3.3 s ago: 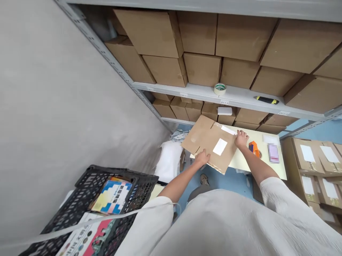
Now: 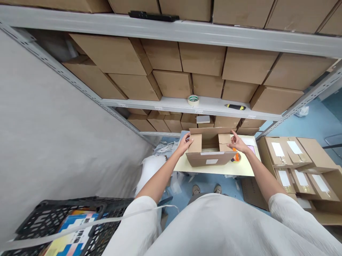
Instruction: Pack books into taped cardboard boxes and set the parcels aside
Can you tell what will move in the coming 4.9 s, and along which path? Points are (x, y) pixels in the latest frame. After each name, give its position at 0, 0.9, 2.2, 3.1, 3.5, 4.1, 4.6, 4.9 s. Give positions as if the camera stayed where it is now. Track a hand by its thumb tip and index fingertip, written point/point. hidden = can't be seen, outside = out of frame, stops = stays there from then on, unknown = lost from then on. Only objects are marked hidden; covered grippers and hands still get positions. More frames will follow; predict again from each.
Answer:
orange and blue tape dispenser: (236, 155) (236, 155) (236, 155) (238, 149) (237, 153) (241, 143) (223, 141) (224, 142)
left hand: (193, 139)/(191, 132) (193, 148)/(192, 138) (196, 148)/(192, 136) (214, 155)/(216, 146) (214, 155)/(215, 146) (214, 155)/(215, 145) (214, 155)/(215, 145) (208, 142)/(209, 140)

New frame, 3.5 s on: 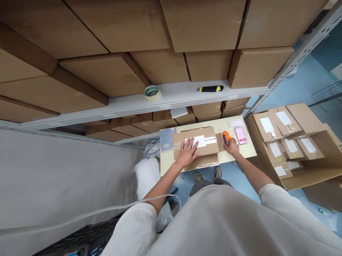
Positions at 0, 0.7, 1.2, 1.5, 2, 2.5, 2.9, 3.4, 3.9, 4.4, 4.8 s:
orange and blue tape dispenser: (227, 139) (228, 131) (196, 144) (197, 146) (198, 146) (192, 149) (185, 150) (180, 152) (182, 151) (186, 151) (204, 147)
left hand: (199, 154)/(199, 142) (200, 153)/(199, 141) (199, 153)/(199, 142) (188, 142)/(190, 138) (196, 138)/(191, 134) (177, 143)/(168, 139) (169, 147)/(161, 146) (177, 144)/(173, 145) (177, 148)/(178, 140) (187, 151)/(184, 137) (188, 150)/(184, 136)
right hand: (224, 145)/(227, 144) (231, 135)/(230, 134) (210, 136)/(207, 135) (212, 136)/(210, 137) (213, 137)/(212, 138) (209, 137)/(210, 139) (205, 138)/(205, 139) (203, 138)/(205, 140) (203, 138)/(199, 134) (203, 146)/(197, 134) (216, 145)/(210, 134)

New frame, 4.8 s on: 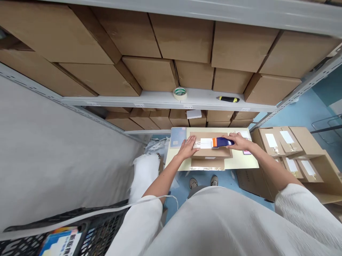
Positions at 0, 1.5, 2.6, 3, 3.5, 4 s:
orange and blue tape dispenser: (222, 142) (237, 141) (238, 145) (237, 146) (237, 143) (234, 152)
left hand: (198, 149)/(197, 136) (198, 149)/(197, 136) (198, 149)/(197, 135) (198, 149)/(196, 136) (197, 145)/(197, 135) (195, 137)/(189, 127)
right hand: (226, 146)/(221, 137) (238, 145)/(233, 138) (239, 147)/(238, 142) (234, 153)/(233, 148) (234, 143)/(232, 143) (224, 137)/(230, 129)

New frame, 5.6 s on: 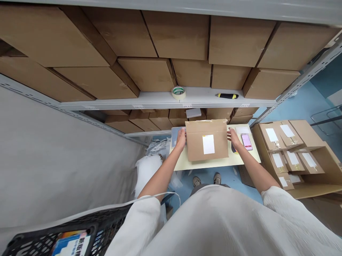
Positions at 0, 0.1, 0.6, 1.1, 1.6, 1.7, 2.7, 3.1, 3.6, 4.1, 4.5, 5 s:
blue-grey wrapped books: (176, 136) (176, 136) (176, 136) (176, 136) (176, 136) (176, 136) (179, 137) (179, 137) (179, 136) (175, 134) (171, 132) (187, 113)
left hand: (183, 127)/(186, 129) (179, 126)/(184, 128) (187, 135)/(186, 134) (201, 145)/(201, 137) (195, 160)/(193, 139) (195, 160)/(193, 139) (177, 142)/(172, 142) (178, 142)/(172, 142) (178, 139)/(175, 139) unknown
right hand: (232, 128)/(227, 127) (233, 127)/(228, 126) (235, 130)/(230, 132) (221, 138)/(220, 130) (219, 147)/(216, 127) (218, 145)/(216, 126) (213, 138)/(217, 125) (212, 139)/(217, 126) (214, 139)/(217, 126) (214, 139)/(217, 126) (214, 138)/(217, 125) (216, 136)/(216, 126)

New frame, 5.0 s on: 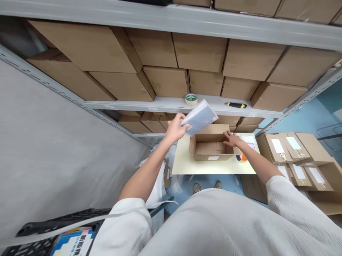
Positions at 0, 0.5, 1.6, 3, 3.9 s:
blue-grey wrapped books: (199, 118) (214, 147) (209, 148) hidden hidden
left hand: (187, 126)/(185, 120) (209, 144)/(209, 139) (190, 147)/(193, 143) (211, 154)/(212, 144) (213, 155)/(214, 146)
right hand: (222, 143)/(223, 133) (228, 142)/(226, 131) (233, 138)/(233, 134) (226, 143)/(227, 138) (238, 155)/(239, 156)

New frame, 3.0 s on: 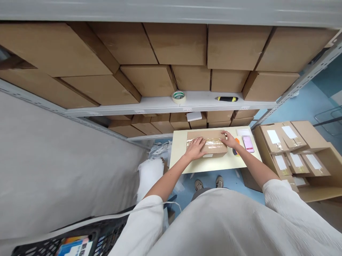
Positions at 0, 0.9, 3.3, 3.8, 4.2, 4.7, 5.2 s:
orange and blue tape dispenser: (236, 146) (236, 145) (214, 136) (210, 136) (206, 138) (204, 137) (201, 138)
left hand: (206, 152)/(206, 141) (207, 152)/(208, 143) (203, 136)/(198, 131) unknown
right hand: (220, 139)/(221, 134) (234, 149)/(235, 150) (217, 132)/(221, 135) (213, 132)/(216, 136) (212, 144)/(213, 136) (213, 139)/(212, 135) (209, 141)/(209, 135)

